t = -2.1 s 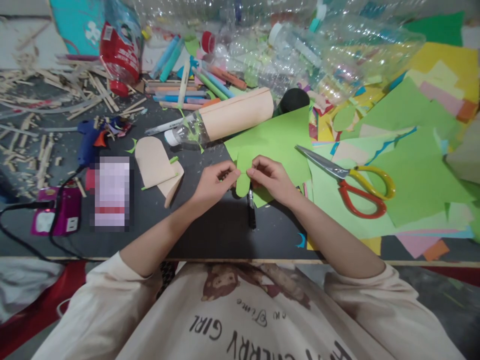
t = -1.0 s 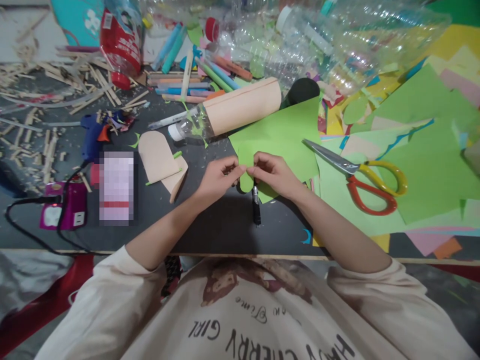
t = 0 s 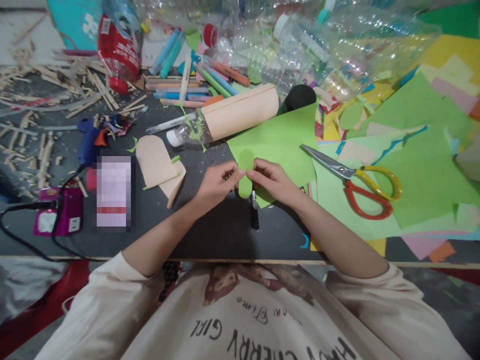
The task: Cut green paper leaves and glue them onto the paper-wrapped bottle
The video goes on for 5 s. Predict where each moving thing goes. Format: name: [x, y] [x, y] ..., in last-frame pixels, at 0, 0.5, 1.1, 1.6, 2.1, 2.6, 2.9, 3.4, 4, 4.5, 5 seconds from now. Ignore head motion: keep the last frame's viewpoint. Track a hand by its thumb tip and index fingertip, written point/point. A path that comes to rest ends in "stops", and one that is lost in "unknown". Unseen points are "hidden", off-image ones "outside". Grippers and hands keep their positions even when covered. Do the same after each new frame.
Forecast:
small green paper leaf cutout: [245, 174] [245, 174] [245, 172] [245, 170] [245, 168] [244, 172] [246, 174] [240, 171] [229, 160] [238, 164] [246, 169]
black pen: [254, 208] [254, 208] [254, 208] [254, 208] [254, 208] [254, 208] [254, 208] [254, 208] [265, 157] [278, 157] [278, 157]
left hand: [251, 170]/[234, 185] [246, 172]/[234, 185] [246, 173]/[235, 180] [244, 171]/[236, 174] [243, 169]/[235, 173] [246, 171]/[235, 177] [247, 173]/[236, 181] [240, 165]/[228, 173] [230, 157]/[222, 165] [239, 163]/[228, 171] [243, 171]/[234, 156]
right hand: [243, 172]/[258, 180] [244, 172]/[259, 181] [243, 174]/[256, 179] [243, 171]/[256, 176] [246, 170]/[256, 174] [245, 173]/[253, 177] [245, 175]/[255, 177] [241, 177]/[250, 179] [267, 162]/[247, 164] [257, 169]/[249, 158] [248, 174]/[255, 176]

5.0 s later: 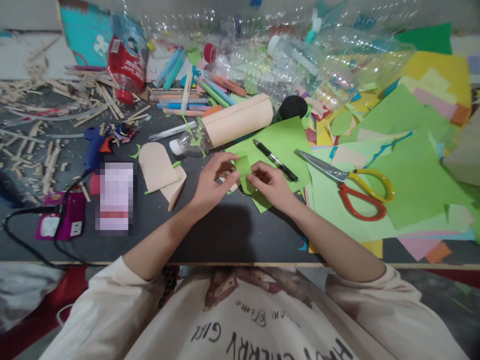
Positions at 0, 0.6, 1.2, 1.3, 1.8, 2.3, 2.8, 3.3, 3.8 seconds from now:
left hand: [242, 174]/[233, 160] [245, 177]/[249, 178] [248, 179]/[243, 173] [248, 178]/[241, 172] [250, 178]/[242, 173] [248, 176]/[239, 174] [248, 175]/[239, 175] [246, 176]/[238, 177] [248, 178]/[241, 178]

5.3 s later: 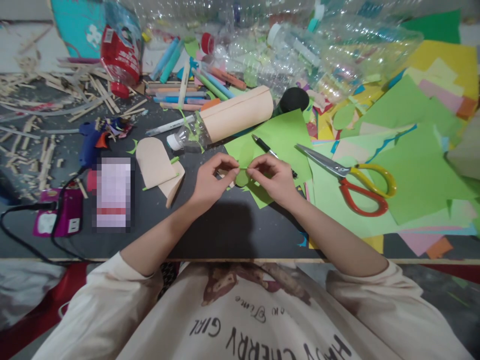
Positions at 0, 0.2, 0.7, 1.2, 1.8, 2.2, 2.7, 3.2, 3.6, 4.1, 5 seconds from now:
left hand: [240, 170]/[235, 169] [239, 168]/[232, 167] [246, 176]/[242, 177] [246, 172]/[235, 174] [246, 173]/[242, 175] [245, 171]/[241, 174] [247, 171]/[240, 170] [247, 171]/[241, 170] [243, 169]/[241, 170] [242, 170]/[242, 172] [244, 171]/[242, 174]

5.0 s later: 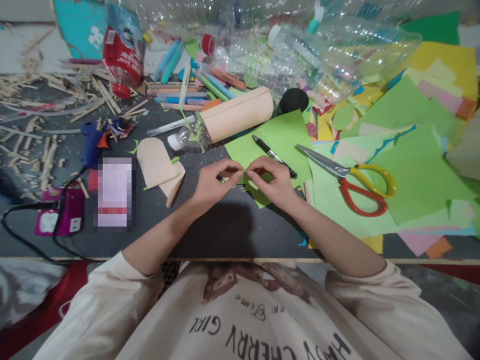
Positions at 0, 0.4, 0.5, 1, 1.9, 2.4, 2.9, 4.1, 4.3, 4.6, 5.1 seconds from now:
small green paper leaf cutout: [245, 176] [242, 174] [243, 173] [244, 173] [240, 167] [247, 173] [243, 179] [263, 160] [264, 161] [260, 163] [249, 147]
plastic bottle wrapped in peach paper: [223, 118] [223, 118] [223, 118] [223, 118] [223, 118] [223, 118] [223, 118] [234, 142] [236, 147] [234, 141] [228, 125]
left hand: [244, 171]/[242, 175] [239, 168]/[238, 172] [241, 170]/[239, 172] [245, 170]/[242, 174] [234, 159]/[231, 160] [241, 168]/[242, 171] [240, 176]/[242, 183] [229, 182]/[217, 152] [230, 185]/[220, 156] [225, 180]/[222, 155] [214, 169]/[203, 142]
right hand: [248, 172]/[248, 178] [250, 168]/[249, 174] [250, 168]/[249, 174] [247, 170]/[247, 177] [250, 171]/[247, 174] [251, 169]/[247, 171] [247, 172]/[246, 175] [263, 159]/[262, 165] [265, 159]/[263, 165] [261, 157]/[262, 162] [260, 158]/[252, 142]

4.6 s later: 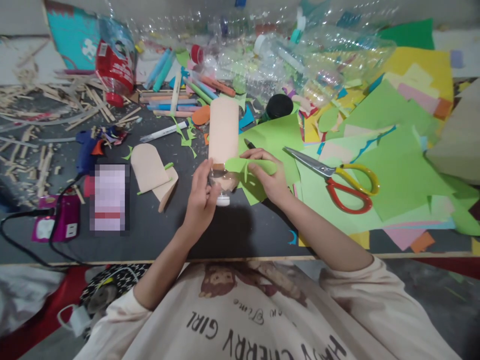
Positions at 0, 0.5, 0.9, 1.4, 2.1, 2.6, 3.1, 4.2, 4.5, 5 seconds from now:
small green paper leaf cutout: [248, 166] [245, 138] stops
black pen: [254, 149] [257, 152] [259, 153] [254, 150] [250, 148] [258, 154] hidden [281, 160] stops
square green paper sheet: [270, 150] [270, 150] [270, 150] [264, 155] [252, 161] [226, 171] [215, 199] [220, 210] [228, 203] [235, 199]
plastic bottle wrapped in peach paper: [223, 146] [217, 131] [212, 113] [213, 124] stops
left hand: [217, 183]/[213, 160] [206, 173]/[194, 147] [193, 145]/[182, 113] [252, 203]/[252, 189] [226, 178]/[235, 183] [193, 157]/[193, 168] [190, 152]/[185, 170] [194, 152]/[210, 155] [234, 202]/[243, 193] [244, 224]/[258, 202]
right hand: [248, 161]/[251, 165] [249, 161]/[241, 147] [258, 156]/[254, 148] [246, 170]/[235, 171] [245, 162]/[235, 156] [253, 162]/[243, 155] [265, 155]/[255, 146] [261, 181]/[259, 181] [263, 177]/[259, 177] [266, 169]/[250, 163]

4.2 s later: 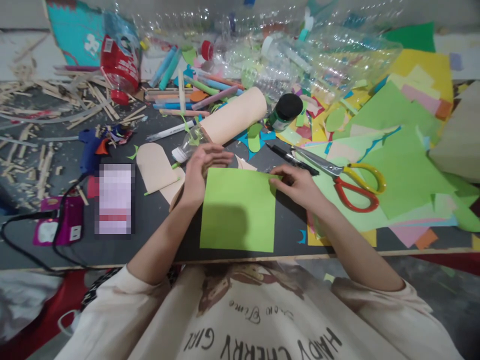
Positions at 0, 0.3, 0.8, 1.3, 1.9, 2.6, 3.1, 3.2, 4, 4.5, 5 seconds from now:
square green paper sheet: [239, 209] [240, 202] [247, 199] [245, 197] [247, 200] [247, 202] stops
left hand: [206, 151]/[221, 154] [245, 202]/[254, 193] [252, 224]/[267, 201] [247, 222]/[261, 199] [252, 222]/[259, 187] [251, 218]/[258, 190] [253, 218]/[260, 194] stops
right hand: [270, 180]/[268, 180] [272, 176]/[268, 176] [274, 169]/[259, 162] [276, 169]/[257, 163] [275, 172]/[258, 171] [267, 178]/[259, 172] stops

